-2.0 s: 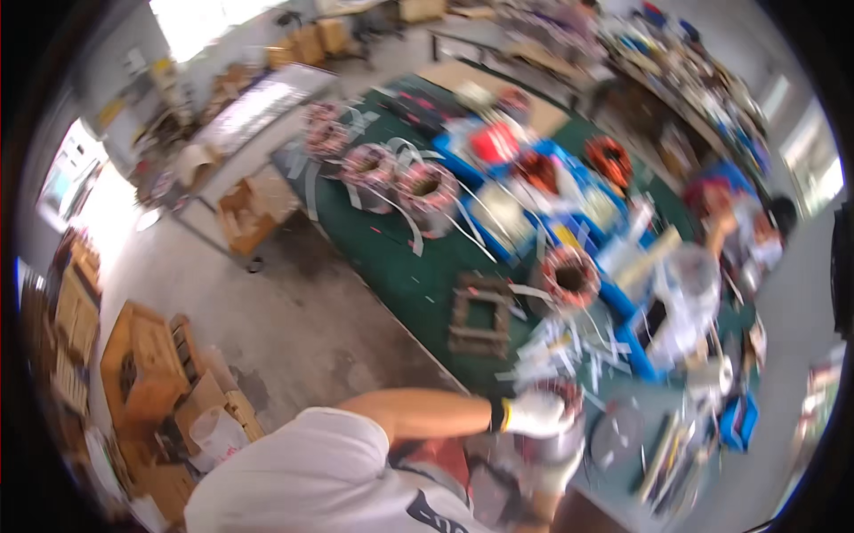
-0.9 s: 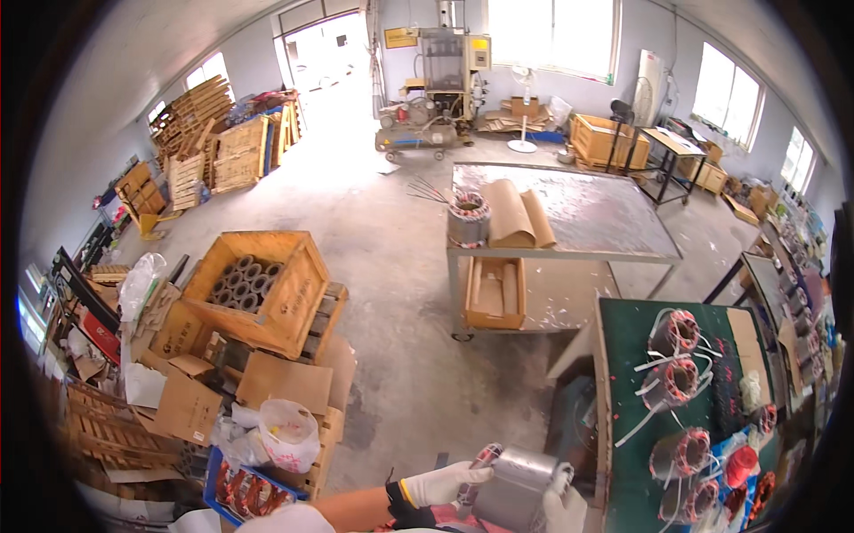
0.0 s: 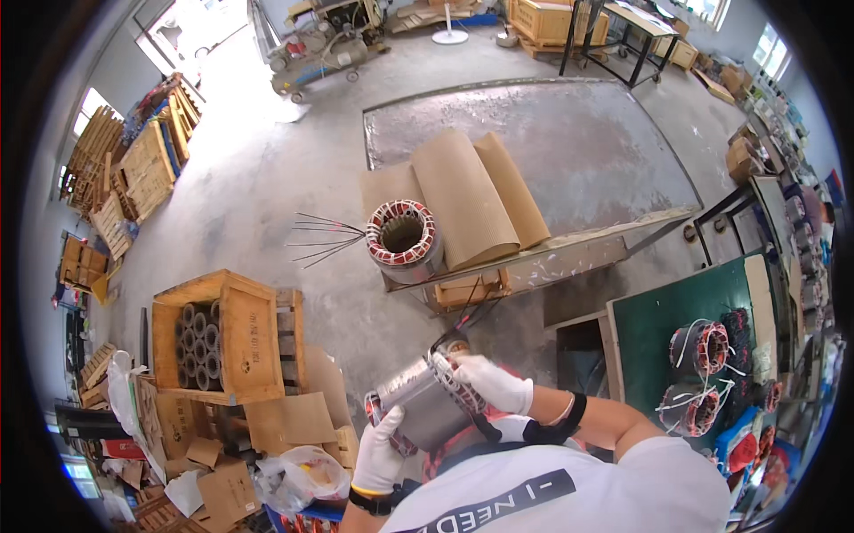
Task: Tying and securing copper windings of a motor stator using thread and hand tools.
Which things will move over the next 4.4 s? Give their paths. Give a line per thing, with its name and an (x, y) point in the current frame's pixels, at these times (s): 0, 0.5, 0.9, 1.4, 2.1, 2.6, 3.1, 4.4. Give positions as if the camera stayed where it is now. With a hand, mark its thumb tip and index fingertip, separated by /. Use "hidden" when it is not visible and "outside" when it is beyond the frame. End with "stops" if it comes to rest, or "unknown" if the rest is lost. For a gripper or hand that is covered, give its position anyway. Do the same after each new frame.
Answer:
laced motor stator with dark lead wires: (424, 405) (452, 328) (477, 295) (520, 262) (500, 193) (486, 219) (475, 214) (481, 223)
brown corrugated paper sheet: (460, 200) (460, 200) (461, 190) (510, 185) stops
left hand: (401, 410)/(409, 399) (441, 336)/(436, 349) (472, 298)/(468, 303) (521, 258)/(513, 263) (457, 188)/(472, 190) (458, 250)/(459, 237) (497, 256)/(477, 241) (467, 229)/(451, 230)
right hand: (457, 376)/(447, 379) (504, 299)/(478, 307) (516, 211)/(510, 228) (630, 244)/(625, 256) (524, 183)/(522, 188) (489, 225)/(496, 217) (493, 245)/(496, 231) (495, 207)/(498, 200)

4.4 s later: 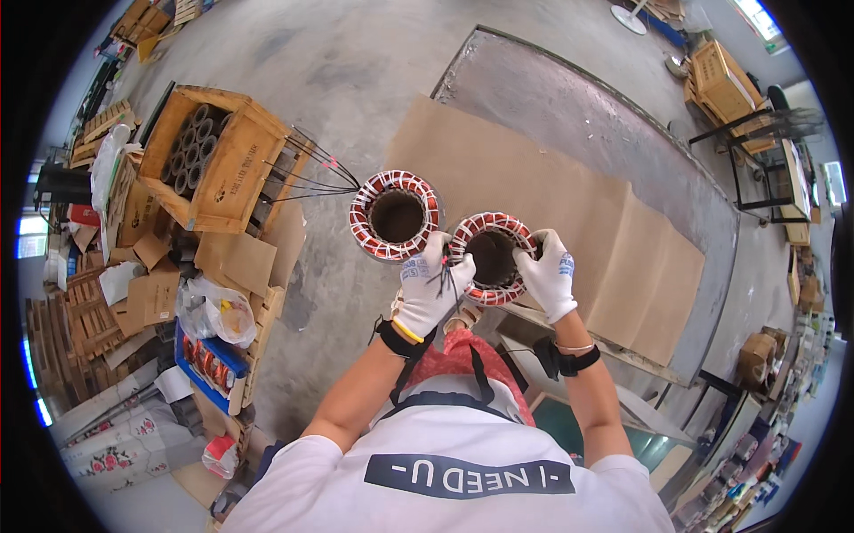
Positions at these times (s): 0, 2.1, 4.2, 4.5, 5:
right hand: (520, 251)/(530, 244) (355, 507)/(367, 506) outside outside outside

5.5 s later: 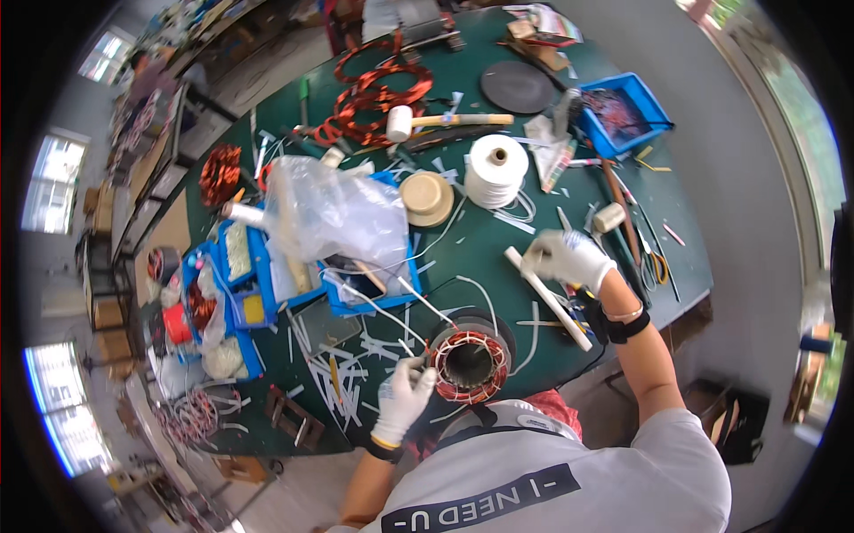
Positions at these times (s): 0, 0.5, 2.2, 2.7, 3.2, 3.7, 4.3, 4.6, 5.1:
large spool of white thread: (495, 171) (495, 171) (500, 171) (525, 151) (568, 154) (602, 218) (554, 153) (530, 158) (526, 145)
length of white thread: hidden hidden (271, 469) (306, 436) (333, 411) (426, 334) (373, 364) (361, 344) (379, 384)
left hand: (432, 371)/(418, 363) (315, 374)/(308, 356) outside unknown
right hand: (523, 283)/(531, 269) (438, 247)/(444, 244) (489, 168)/(503, 123) (541, 130)/(553, 114) (643, 163)/(606, 123) (731, 247)/(665, 149) (587, 155)/(595, 125) (548, 154)/(566, 126) (519, 138)/(522, 103)

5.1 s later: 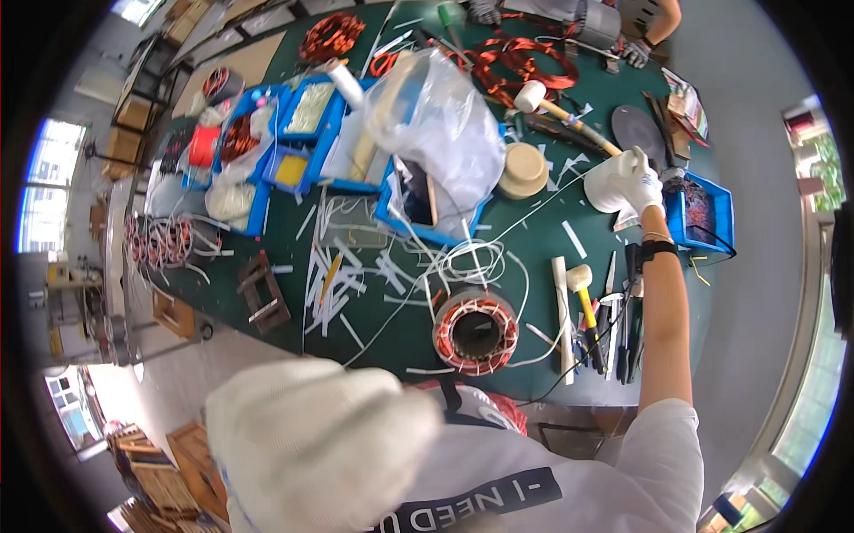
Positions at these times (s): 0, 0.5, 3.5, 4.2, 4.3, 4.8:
length of white thread: (400, 309) hidden (270, 323) (429, 320) (522, 247) (543, 282)
left hand: (397, 448)/(377, 430) (289, 372)/(292, 358) (135, 426)/(140, 432) (211, 354)/(217, 331) (266, 358)/(278, 330) (542, 354)/(534, 361)
right hand: (610, 174)/(628, 148) (526, 278)/(532, 239) (666, 221)/(674, 196) (587, 244)/(586, 217) (580, 255)/(578, 230) (617, 334)/(622, 296)

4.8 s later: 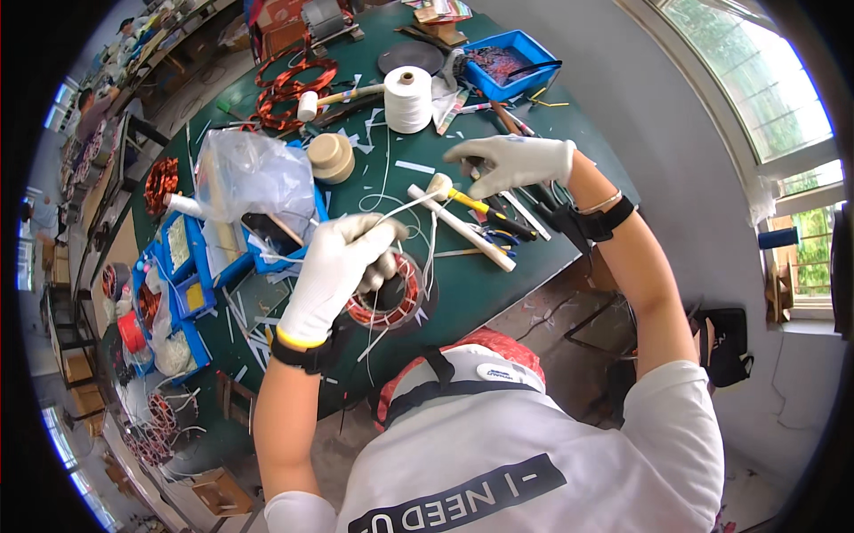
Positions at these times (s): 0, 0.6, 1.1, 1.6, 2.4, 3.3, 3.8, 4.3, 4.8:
length of white thread: (407, 207) (347, 279) (372, 225) (400, 216) (512, 85) (124, 232) (315, 466) (235, 435) (308, 330)
large scissors with yellow and gray handles: hidden (560, 182) (477, 272) (453, 243) (594, 124) hidden hidden hidden hidden
left hand: (385, 227)/(398, 243) (321, 303)/(331, 305) (348, 231)/(365, 239) (398, 229)/(405, 254) (489, 87)/(495, 123) (47, 235)/(52, 244) unknown
right hand: (471, 177)/(457, 153) (553, 185)/(564, 183) (499, 265)/(470, 274) (489, 225)/(433, 262) (633, 135)/(545, 138) (573, 188)/(586, 188) (545, 187)/(546, 180) (455, 276)/(443, 268) (464, 377)/(458, 367)

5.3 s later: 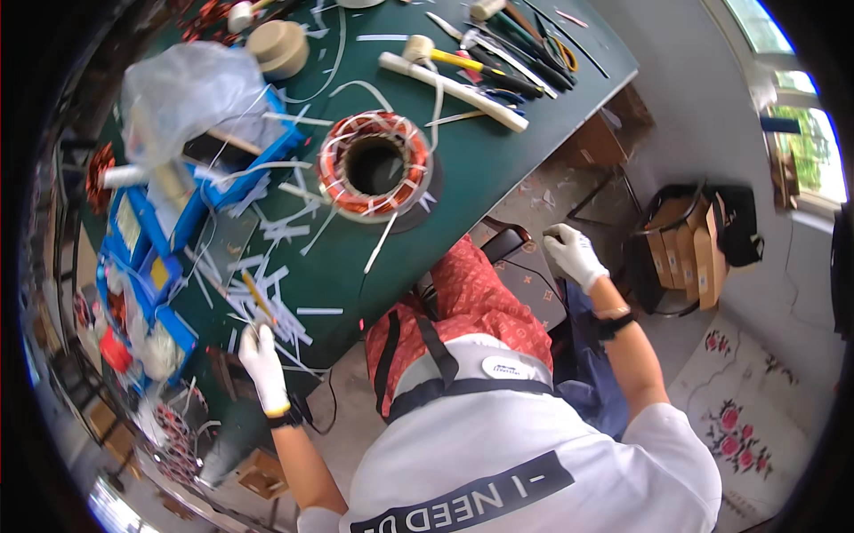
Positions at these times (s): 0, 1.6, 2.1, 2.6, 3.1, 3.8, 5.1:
length of white thread: (291, 362) (312, 334) (281, 409) (373, 400) (522, 254) (487, 243) (517, 250)
black cable: hidden hidden hidden (650, 149) (586, 216) (547, 251) (546, 281)
left hand: (266, 326)/(269, 321) (300, 285)/(307, 283) (197, 468)/(187, 451) outside (562, 281)/(548, 267) (528, 277)/(514, 253) (526, 280)/(523, 276)
right hand: (547, 244)/(546, 241) (647, 374)/(630, 371) unknown

